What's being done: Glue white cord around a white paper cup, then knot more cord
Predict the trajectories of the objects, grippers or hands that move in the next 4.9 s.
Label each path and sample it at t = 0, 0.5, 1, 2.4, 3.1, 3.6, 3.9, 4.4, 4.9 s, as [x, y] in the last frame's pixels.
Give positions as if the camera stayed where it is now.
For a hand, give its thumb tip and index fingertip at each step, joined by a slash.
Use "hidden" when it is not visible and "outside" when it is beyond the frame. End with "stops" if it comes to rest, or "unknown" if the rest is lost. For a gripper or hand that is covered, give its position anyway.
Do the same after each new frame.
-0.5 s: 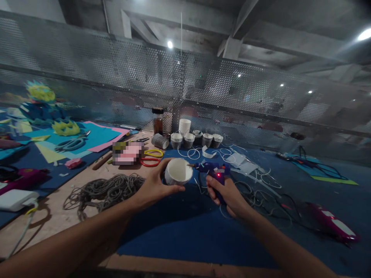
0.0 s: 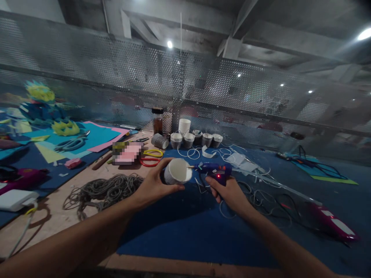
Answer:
right hand: [207, 177]/[214, 195] [207, 179]/[215, 196] [207, 179]/[215, 196] [208, 176]/[208, 187] [206, 177]/[208, 189] [206, 177]/[211, 195] [205, 179]/[211, 199] [208, 176]/[215, 194] [207, 178]/[213, 189]

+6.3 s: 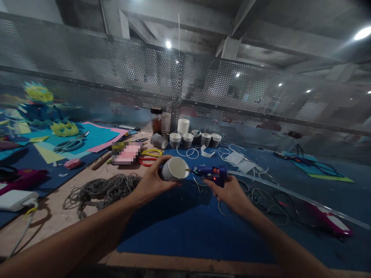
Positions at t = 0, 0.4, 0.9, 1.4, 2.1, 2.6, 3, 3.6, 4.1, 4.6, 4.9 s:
right hand: [205, 179]/[211, 188] [206, 177]/[214, 192] [206, 176]/[214, 193] [207, 174]/[213, 192] [205, 176]/[212, 194] [206, 176]/[213, 192] [205, 176]/[212, 191] [205, 176]/[210, 188] [204, 178]/[206, 183] stops

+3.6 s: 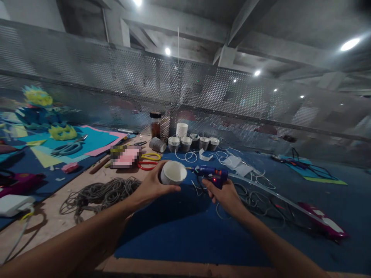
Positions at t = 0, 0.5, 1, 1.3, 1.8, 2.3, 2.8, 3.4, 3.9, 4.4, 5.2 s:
left hand: [180, 186]/[174, 165] [180, 187]/[174, 164] [181, 187]/[174, 164] [180, 186]/[174, 164] [181, 188]/[175, 165] [180, 187]/[174, 164] [179, 184]/[172, 162] [178, 194]/[178, 168] [177, 192]/[178, 167] [176, 190]/[176, 166] [179, 190]/[177, 166]
right hand: [203, 179]/[208, 191] [202, 182]/[204, 186] [203, 183]/[204, 183] [203, 183]/[205, 184] [203, 183]/[205, 183] [203, 183]/[205, 182] [203, 183]/[204, 183] [204, 177]/[209, 194] stops

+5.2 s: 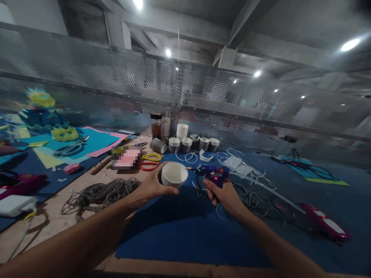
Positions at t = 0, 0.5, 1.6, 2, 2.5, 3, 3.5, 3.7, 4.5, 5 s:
left hand: [179, 191]/[177, 167] [178, 197]/[183, 173] [175, 184]/[184, 175] [170, 183]/[182, 176] [171, 182]/[182, 173] [170, 183]/[181, 172] [171, 181]/[180, 170] [172, 181]/[180, 169] [176, 184]/[176, 164] [177, 186]/[175, 164]

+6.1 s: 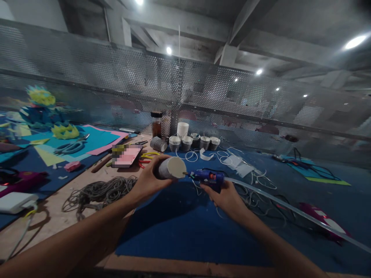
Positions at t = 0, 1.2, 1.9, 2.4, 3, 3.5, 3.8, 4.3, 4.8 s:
white paper cup wrapped in cord: [172, 168] [175, 170] [174, 171] [174, 170] [177, 175] [177, 176] [177, 178] [178, 182] [178, 182]
blue hot glue gun: [210, 178] [213, 176] hidden hidden [215, 171] [214, 172] [216, 171] [214, 173] [212, 174]
left hand: [176, 179]/[172, 159] [177, 183]/[173, 162] [175, 181]/[173, 161] [175, 180]/[173, 161] [178, 188]/[179, 166] [175, 189]/[180, 167] [174, 192]/[182, 168] [172, 196]/[183, 173] [172, 196]/[185, 173]

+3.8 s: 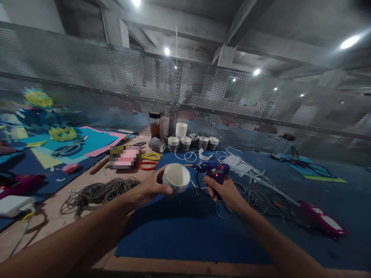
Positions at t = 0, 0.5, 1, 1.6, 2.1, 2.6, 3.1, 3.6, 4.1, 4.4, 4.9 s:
white paper cup wrapped in cord: [176, 178] [177, 182] [177, 182] [177, 181] [178, 182] [177, 181] [175, 177] [175, 175] [175, 173] [174, 171] [176, 179]
left hand: [173, 192]/[180, 169] [171, 197]/[182, 173] [171, 197]/[183, 174] [172, 196]/[182, 172] [171, 197]/[183, 172] [172, 195]/[183, 172] [170, 190]/[179, 167] [171, 187]/[177, 166] [172, 186]/[177, 166] [172, 183]/[177, 166] [172, 182]/[181, 170]
right hand: [205, 177]/[210, 192] [204, 178]/[205, 189] [202, 179]/[206, 192] [203, 180]/[208, 193] [203, 179]/[207, 190] [203, 179]/[209, 193] [204, 178]/[210, 193] [204, 178]/[210, 194] [204, 180]/[211, 197] [202, 181]/[209, 196] [210, 170]/[211, 181]

